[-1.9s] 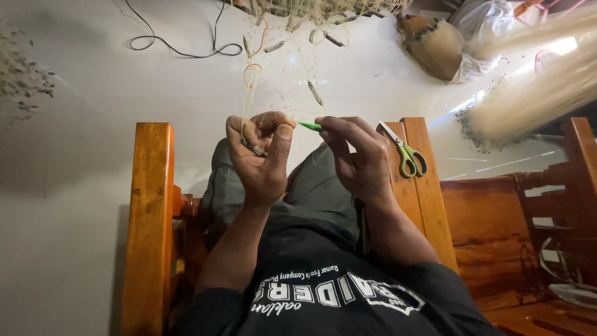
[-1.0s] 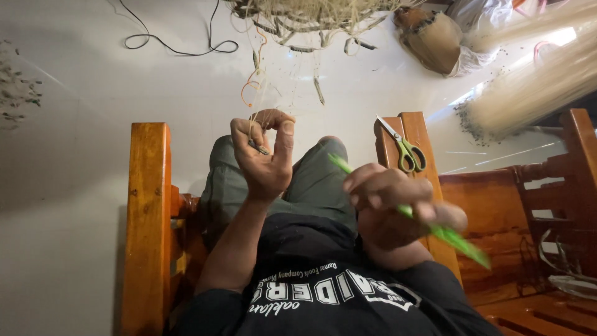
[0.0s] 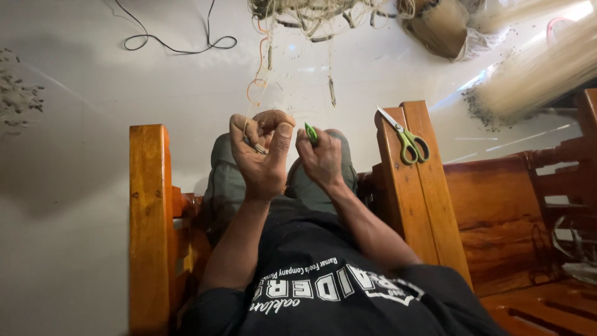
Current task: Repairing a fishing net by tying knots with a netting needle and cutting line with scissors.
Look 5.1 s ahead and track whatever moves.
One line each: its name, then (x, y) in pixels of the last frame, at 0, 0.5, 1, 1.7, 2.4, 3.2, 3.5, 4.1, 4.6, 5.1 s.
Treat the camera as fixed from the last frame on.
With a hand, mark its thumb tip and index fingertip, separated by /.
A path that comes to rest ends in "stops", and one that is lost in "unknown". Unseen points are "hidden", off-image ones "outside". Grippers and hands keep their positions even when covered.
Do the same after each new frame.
green netting needle: (312, 137) (317, 195) (325, 101) (325, 166) (321, 169) (319, 192) (324, 125) (288, 123) (361, 115) (323, 183)
fishing net line with metal sinkers: (255, 145) (231, 138) (211, 134) (251, 130) (235, 132) (241, 131) (233, 127) (256, 124) (247, 119) (250, 122)
left hand: (290, 122)/(259, 141) (279, 125)/(234, 132) (234, 113)/(213, 133) (277, 109)/(256, 128) (264, 108)/(240, 128) (288, 118)/(247, 125) (249, 107)/(250, 129) (280, 110)/(278, 124) (267, 101)/(260, 124) (285, 99)/(254, 126)
right hand: (299, 133)/(306, 149) (298, 196)/(307, 203) (295, 108)/(290, 94) (332, 157)/(313, 135) (308, 178)/(301, 167) (305, 202)/(285, 179) (320, 125)/(314, 107) (283, 134)/(285, 98) (359, 126)/(343, 117) (305, 187)/(294, 178)

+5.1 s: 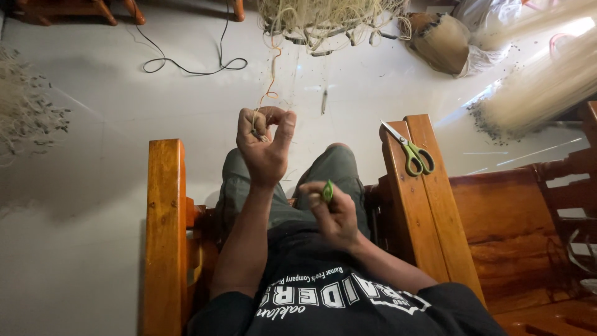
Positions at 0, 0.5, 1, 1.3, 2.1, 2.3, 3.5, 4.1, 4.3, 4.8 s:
green netting needle: (328, 192) (315, 197) (326, 181) (363, 93) (278, 235) (318, 190) (324, 161) (293, 191) (294, 194) (293, 201)
fishing net line with metal sinkers: (260, 134) (253, 137) (265, 147) (259, 144) (275, 114) (263, 110) (261, 113) (245, 123) (244, 125) (245, 129)
left hand: (292, 114)/(264, 138) (275, 130)/(259, 134) (307, 140)/(279, 145) (297, 141)/(261, 142) (314, 112)/(285, 115) (266, 114)/(267, 111) (261, 111)/(260, 111) (260, 114)/(246, 118) (258, 117)/(245, 122) (259, 123)/(247, 130)
right hand: (311, 196)/(301, 188) (294, 198)/(284, 189) (334, 194)/(316, 168) (323, 98)/(330, 88) (273, 244)/(258, 238) (317, 197)/(300, 188) (314, 159)/(315, 144) (278, 202)/(262, 188) (280, 206)/(263, 192) (278, 213)/(261, 200)

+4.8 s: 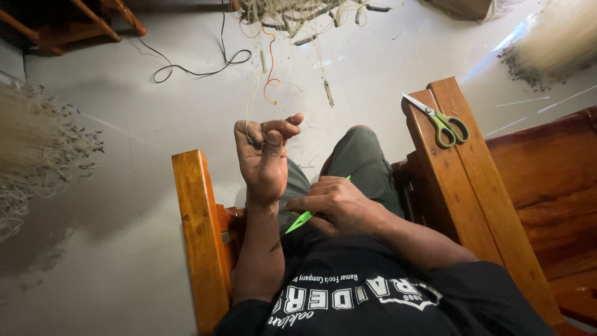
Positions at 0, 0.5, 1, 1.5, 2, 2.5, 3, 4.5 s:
green netting needle: (318, 205) (319, 208) (329, 220) (341, 188) (339, 103) (336, 164) (430, 232) (322, 222)
fishing net line with metal sinkers: (258, 141) (262, 145) (278, 134) (292, 135) (290, 134) (299, 114) (302, 120) (292, 142)
left hand: (272, 133)/(260, 141) (275, 136)/(265, 146) (294, 132)/(286, 109) (279, 117)/(290, 124) (267, 111)/(281, 117) (300, 89)/(308, 102) (295, 98)/(305, 108) (271, 131)/(282, 129)
right hand: (306, 220)/(287, 207) (303, 223)/(288, 217) (323, 242)/(290, 232) (352, 226)/(314, 177) (315, 107)/(315, 97) (341, 191)/(324, 168) (426, 234)/(428, 233) (320, 224)/(310, 225)

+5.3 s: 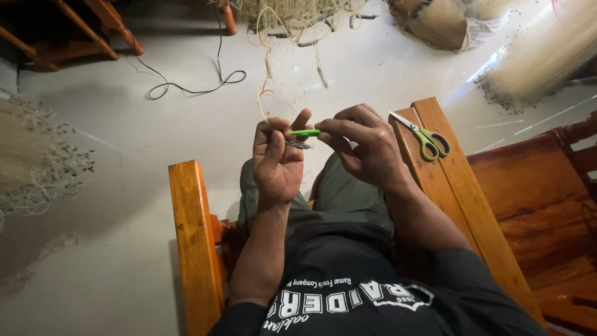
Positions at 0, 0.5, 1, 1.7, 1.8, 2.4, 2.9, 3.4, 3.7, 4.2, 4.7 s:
green netting needle: (326, 133) (317, 131) (292, 253) (346, 93) (335, 105) (337, 162) (389, 262) (462, 248) (463, 235) (347, 187) (327, 117)
fishing net line with metal sinkers: (295, 144) (294, 148) (290, 139) (281, 147) (282, 149) (290, 147) (287, 146) (287, 150) (285, 145) (267, 145) (274, 159)
left hand: (279, 135)/(285, 126) (289, 131)/(295, 123) (274, 137)/(277, 132) (295, 147)/(278, 139) (297, 153)/(277, 138) (286, 152)/(271, 142) (283, 151)/(270, 146) (285, 153)/(271, 150) (287, 152)/(274, 152) (255, 144)/(257, 145) (256, 141)/(257, 151)
right hand: (322, 132)/(317, 126) (299, 138)/(295, 139) (288, 281)/(280, 269) (314, 114)/(308, 125) (315, 134)/(304, 142) (321, 174)/(314, 173) (398, 270)/(364, 261) (483, 255)/(493, 253) (450, 234)/(464, 236) (340, 212)/(316, 202) (301, 129)/(301, 122)

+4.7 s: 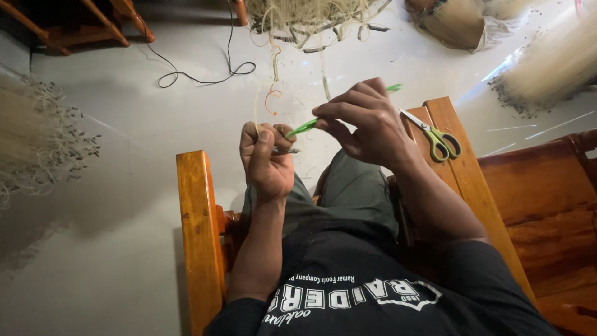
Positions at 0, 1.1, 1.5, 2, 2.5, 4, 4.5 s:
green netting needle: (341, 111) (439, 205) (367, 187) (363, 266) (347, 110) (413, 186) (354, 180)
fishing net line with metal sinkers: (285, 151) (294, 146) (286, 145) (296, 141) (289, 150) (283, 132) (277, 139)
left hand: (267, 133)/(268, 142) (291, 136)/(282, 146) (311, 131)/(282, 149) (308, 145)/(284, 139) (272, 132)/(274, 142) (281, 126)/(280, 122) (274, 140)/(273, 136)
right hand: (314, 122)/(314, 115) (445, 217)/(431, 206) (370, 193)/(352, 198) (359, 276)/(348, 266) (320, 120)/(317, 114) (420, 186)/(401, 180) (358, 169)/(351, 163)

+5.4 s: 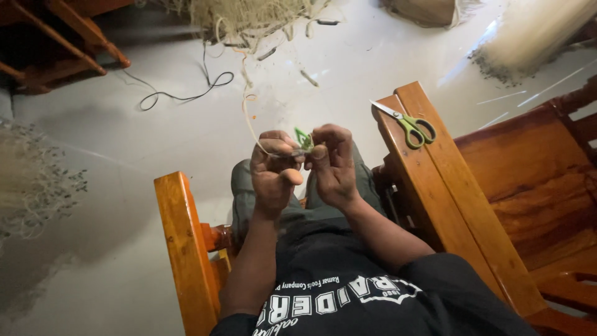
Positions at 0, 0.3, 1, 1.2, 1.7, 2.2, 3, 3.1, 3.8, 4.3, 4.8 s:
green netting needle: (305, 146) (313, 139) (309, 177) (297, 187) (322, 159) (299, 165) (277, 182) (280, 178) (261, 193) (277, 195) (307, 178)
fishing net line with metal sinkers: (290, 153) (293, 150) (295, 153) (290, 156) (265, 147) (270, 152) (271, 149) (273, 146) (274, 146) (265, 148) (248, 141)
left hand: (298, 176)/(286, 149) (311, 172)/(295, 143) (309, 150)/(301, 146) (315, 149)/(304, 146) (283, 141)/(270, 146) (281, 160)/(271, 151) (274, 162)/(268, 151) (281, 167)/(272, 151) (281, 157)/(272, 139) (277, 154)/(271, 151) (256, 147)/(249, 143)
right hand: (320, 148)/(318, 131) (313, 135)/(310, 124) (311, 182)/(301, 175) (293, 179)/(289, 184) (321, 162)/(315, 149) (303, 161)/(294, 158) (272, 189)/(267, 177) (277, 183)/(273, 169) (255, 197)/(249, 187) (279, 202)/(271, 195) (291, 190)/(288, 183)

